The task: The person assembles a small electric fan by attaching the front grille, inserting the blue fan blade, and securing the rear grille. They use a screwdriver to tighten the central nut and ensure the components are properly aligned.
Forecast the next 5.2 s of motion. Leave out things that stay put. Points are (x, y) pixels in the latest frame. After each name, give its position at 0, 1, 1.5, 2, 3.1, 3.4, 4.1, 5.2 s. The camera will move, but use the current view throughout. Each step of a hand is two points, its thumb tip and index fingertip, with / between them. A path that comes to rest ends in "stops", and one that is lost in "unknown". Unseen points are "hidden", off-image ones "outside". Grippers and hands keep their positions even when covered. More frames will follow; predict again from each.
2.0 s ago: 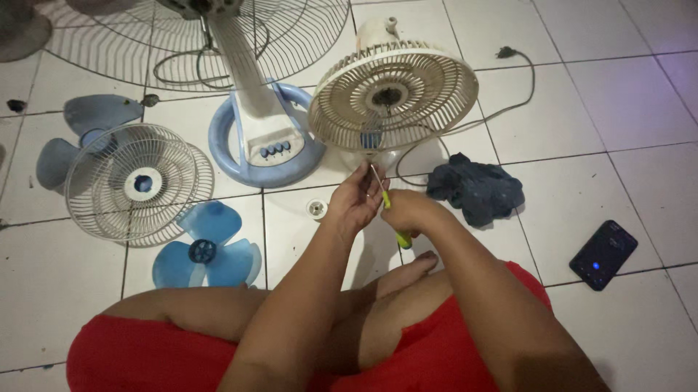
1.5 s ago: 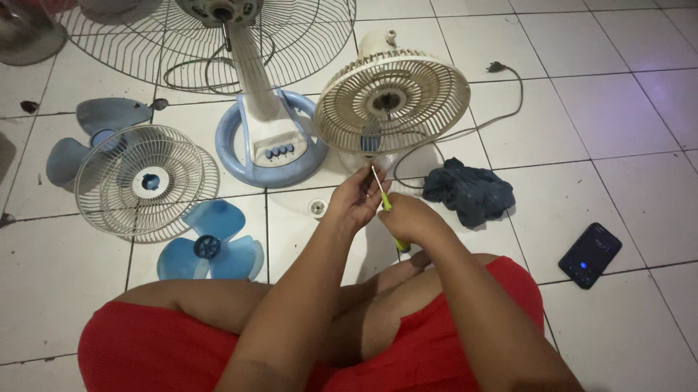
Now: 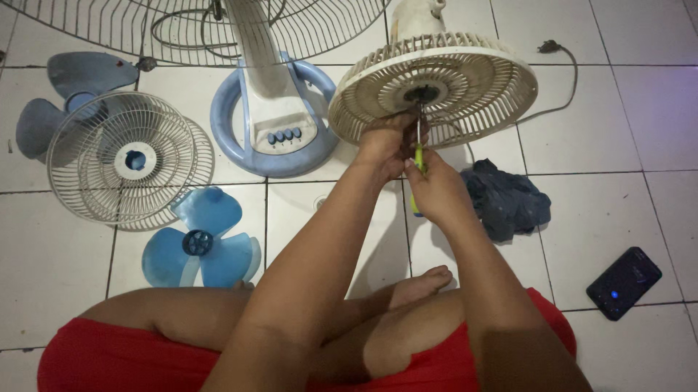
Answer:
left hand: (412, 115)/(417, 111) (420, 119)/(419, 120) (425, 120)/(418, 116) (422, 123)/(422, 119) (427, 127)/(428, 135) (427, 126)/(421, 136) (421, 123)/(414, 132) (419, 105)/(410, 109)
right hand: (408, 163)/(417, 155) (413, 163)/(414, 167) (416, 163)/(410, 168) (418, 162)/(413, 169) (428, 158)/(414, 168) (432, 157)/(421, 167) (428, 161)/(419, 163) (410, 159)/(415, 163)

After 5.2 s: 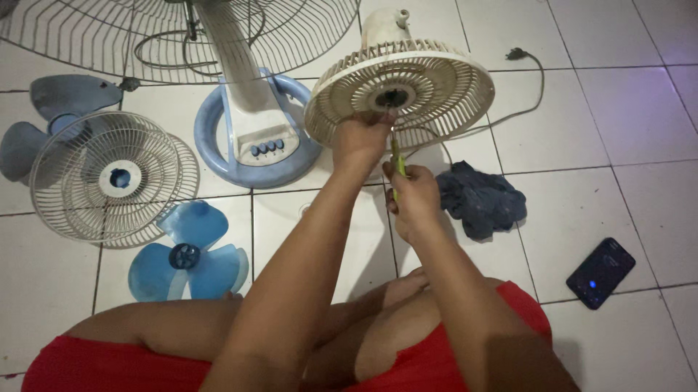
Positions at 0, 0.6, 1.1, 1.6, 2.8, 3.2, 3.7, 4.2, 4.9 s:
yellow-green screwdriver: (398, 163) (399, 160) (400, 165) (393, 161) (387, 171) (384, 163) (387, 169) (385, 171) (352, 218)
left hand: (391, 112)/(384, 116) (395, 105)/(376, 104) (396, 103)/(375, 104) (391, 107)/(379, 108) (389, 106)/(375, 112) (390, 106)/(373, 115) (389, 105)/(372, 112) (387, 114)/(377, 111) (219, 225)/(212, 223)
right hand: (387, 164)/(393, 168) (394, 162)/(398, 158) (404, 147)/(384, 162) (395, 152)/(384, 163) (385, 147)/(378, 154) (388, 164)/(388, 158) (394, 146)/(379, 156) (394, 149)/(380, 158) (349, 226)/(364, 224)

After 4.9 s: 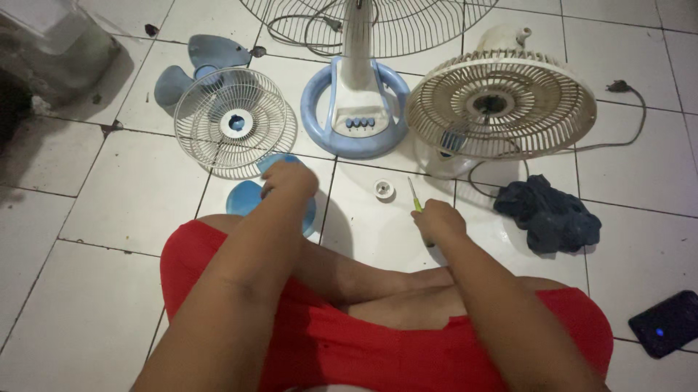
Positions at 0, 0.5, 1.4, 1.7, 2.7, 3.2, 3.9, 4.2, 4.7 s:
yellow-green screwdriver: (419, 208) (418, 214) hidden hidden (441, 219) stops
bright blue three-blade fan propeller: (267, 196) (265, 206) (466, 228) (474, 218) (519, 124) (521, 122) (524, 122) (512, 123) (508, 121)
small cream fan with rear grille: (496, 106) (496, 106) (496, 106) (496, 106) (512, 115) (510, 113) (512, 115) stops
left hand: (300, 188)/(293, 186) (281, 204)/(274, 203) (426, 180)/(442, 182) (445, 178)/(455, 180) (547, 92)/(548, 57) (569, 87)/(541, 59) (568, 88)/(539, 60) (564, 88)/(533, 59) (562, 91)/(527, 64)
right hand: (413, 216)/(426, 219) (413, 216)/(429, 211) (434, 224)/(468, 185) (443, 220)/(478, 180) (488, 152)/(500, 149) (489, 144)/(505, 149) (492, 144)/(509, 147) (487, 145)/(504, 147) (489, 141)/(502, 146)

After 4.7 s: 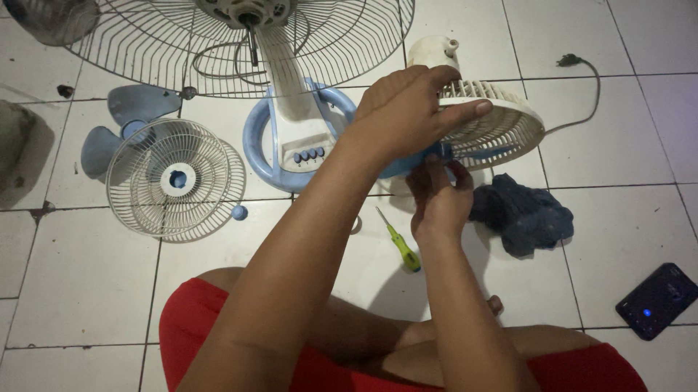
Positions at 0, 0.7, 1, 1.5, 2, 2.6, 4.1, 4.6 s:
right hand: (432, 159)/(448, 157) (424, 170)/(439, 159) (426, 164)/(449, 152) (433, 154)/(450, 151) (470, 140)/(456, 134) (419, 148)/(444, 135) (455, 140)/(442, 151) (457, 142)/(424, 154)

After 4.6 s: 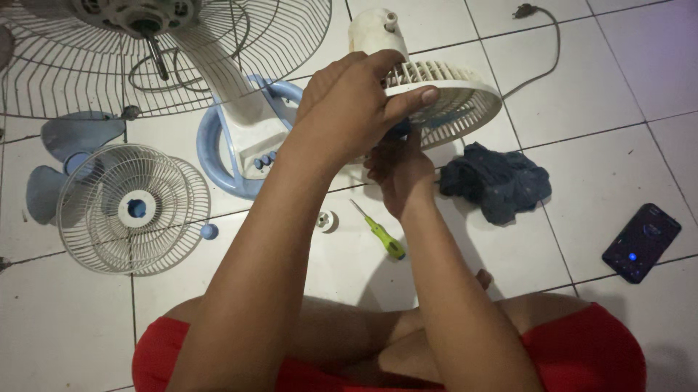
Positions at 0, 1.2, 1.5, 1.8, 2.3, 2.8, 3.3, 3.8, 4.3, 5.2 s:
white plastic nut: (325, 221) (325, 221) (333, 215) (341, 208) (355, 198) (389, 153) (392, 143) (398, 137) (398, 143) hidden
left hand: (434, 97)/(397, 63) (430, 102)/(390, 19) (384, 129)/(356, 119) (343, 216)/(322, 202) (364, 213)/(353, 184) (360, 142)/(336, 134) (349, 137)/(330, 123) (344, 141)/(340, 139) (341, 146)/(332, 145) (244, 219)/(239, 219)
right hand: (415, 124)/(383, 143) (411, 129)/(380, 143) (395, 168)/(392, 173) (380, 192)/(375, 187) (366, 184)/(356, 181) (400, 155)/(399, 149) (405, 145)/(401, 140) (404, 138)/(408, 131) (388, 145)/(410, 141) (330, 242)/(324, 228)

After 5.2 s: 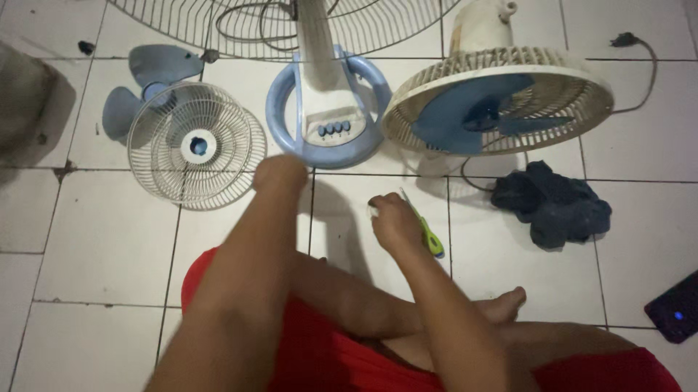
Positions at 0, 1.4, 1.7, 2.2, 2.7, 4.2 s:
left hand: (295, 177)/(289, 177) (446, 119)/(433, 104) (439, 115)/(431, 107) (436, 116)/(429, 108) (435, 116)/(429, 103) (412, 134)/(405, 128)
right hand: (376, 218)/(372, 203) (483, 133)/(495, 134) (480, 134)/(490, 134) (484, 129)/(491, 131) (477, 128)/(496, 129) (457, 144)/(475, 135)

